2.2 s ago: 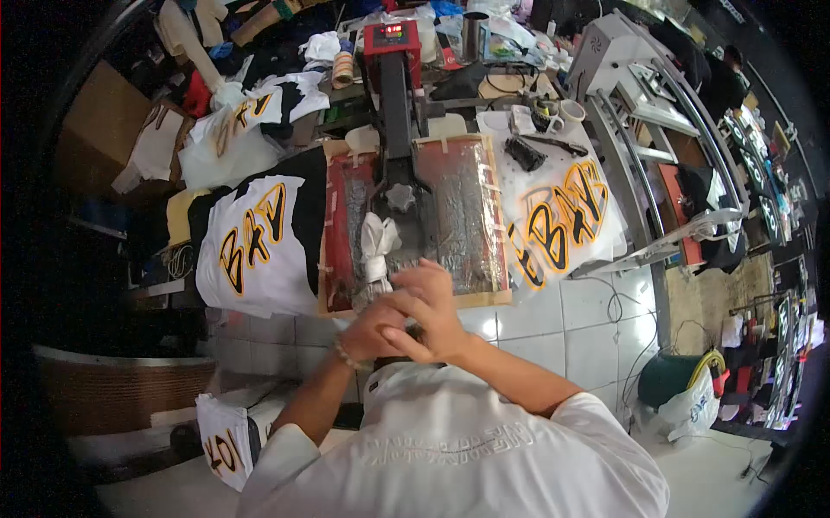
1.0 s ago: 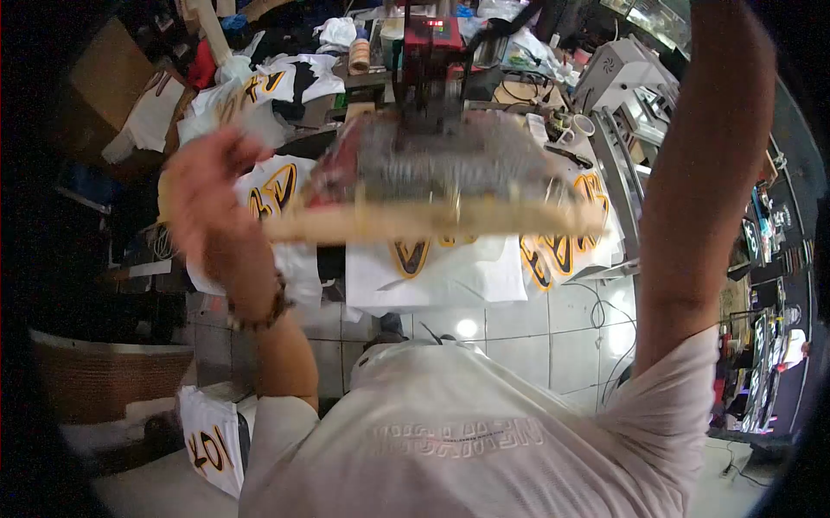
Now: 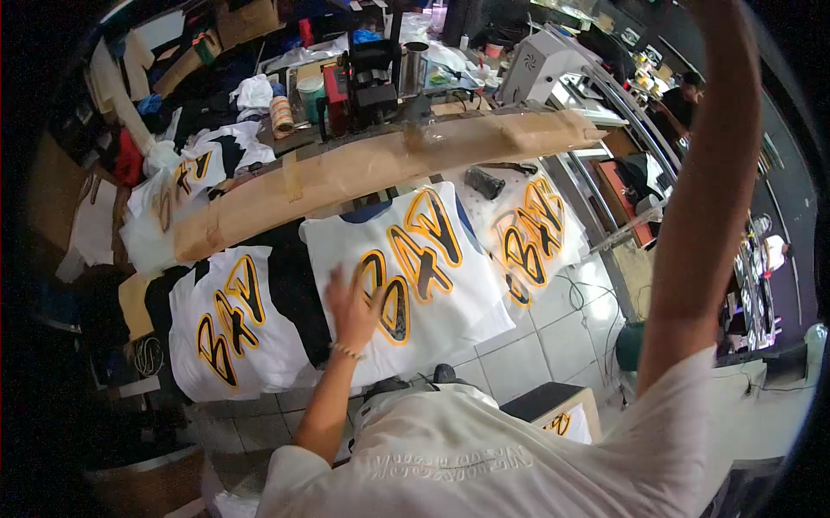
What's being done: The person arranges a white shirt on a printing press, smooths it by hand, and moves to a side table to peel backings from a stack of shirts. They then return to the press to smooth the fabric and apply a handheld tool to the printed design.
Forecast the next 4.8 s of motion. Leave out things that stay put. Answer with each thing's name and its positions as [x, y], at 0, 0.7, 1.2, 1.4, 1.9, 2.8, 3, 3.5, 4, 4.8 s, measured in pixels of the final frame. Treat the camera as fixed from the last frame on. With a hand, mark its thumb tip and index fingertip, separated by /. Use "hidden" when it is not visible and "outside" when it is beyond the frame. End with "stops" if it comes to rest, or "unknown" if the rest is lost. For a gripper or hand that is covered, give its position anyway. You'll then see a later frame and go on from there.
dark wrapped rubbing block: [484, 181] [484, 181] [484, 181] [484, 181] [479, 178] [416, 341] [399, 358] [392, 341] [395, 318] [392, 305]

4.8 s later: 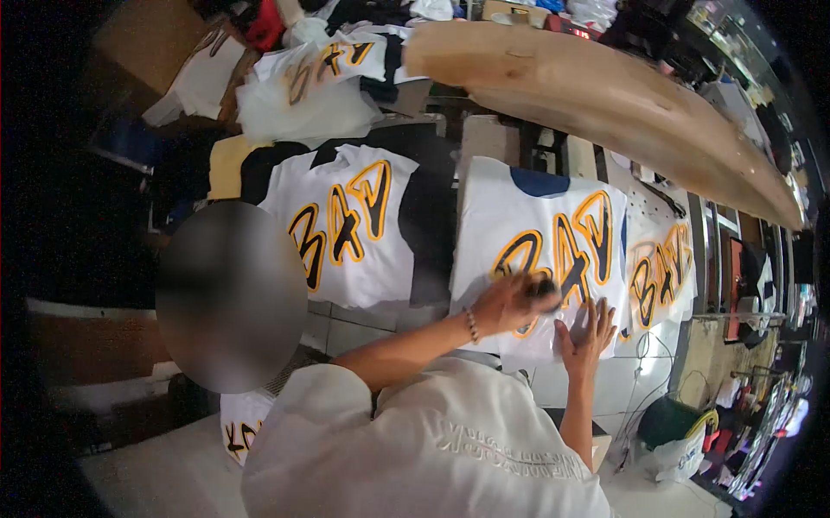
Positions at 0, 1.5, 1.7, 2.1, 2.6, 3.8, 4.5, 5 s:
dark wrapped rubbing block: [539, 290] [644, 222] [625, 320] [570, 333] [514, 301] [619, 233] [515, 269] [574, 270]
left hand: [536, 305]/[553, 294] [622, 238]/[633, 216] [597, 322]/[608, 314] [548, 329]/[550, 315] [516, 314]/[514, 299] [608, 246]/[612, 206] [514, 280]/[513, 242] [570, 276]/[584, 233]
right hand: [559, 321]/[592, 298] [604, 324]/[617, 314] [604, 325]/[615, 314] [595, 326]/[606, 310] [585, 331]/[607, 313] [574, 348]/[594, 339] [569, 350]/[594, 340] [531, 446]/[537, 451]

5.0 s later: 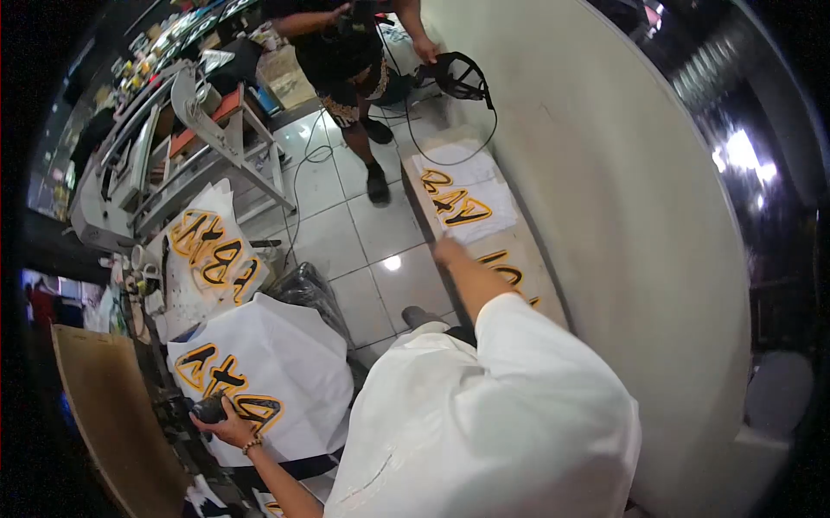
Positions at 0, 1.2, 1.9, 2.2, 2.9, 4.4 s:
dark wrapped rubbing block: [210, 409] outside hidden hidden hidden hidden
left hand: [222, 394]/[192, 406] outside [290, 432]/[279, 424] [308, 419]/[291, 409] [303, 409]/[289, 407] [305, 410]/[290, 410]
right hand: [429, 253]/[434, 238] [422, 364]/[425, 359] [301, 394]/[309, 400] [291, 396]/[303, 398] [337, 388]/[338, 377] [481, 258]/[497, 233]

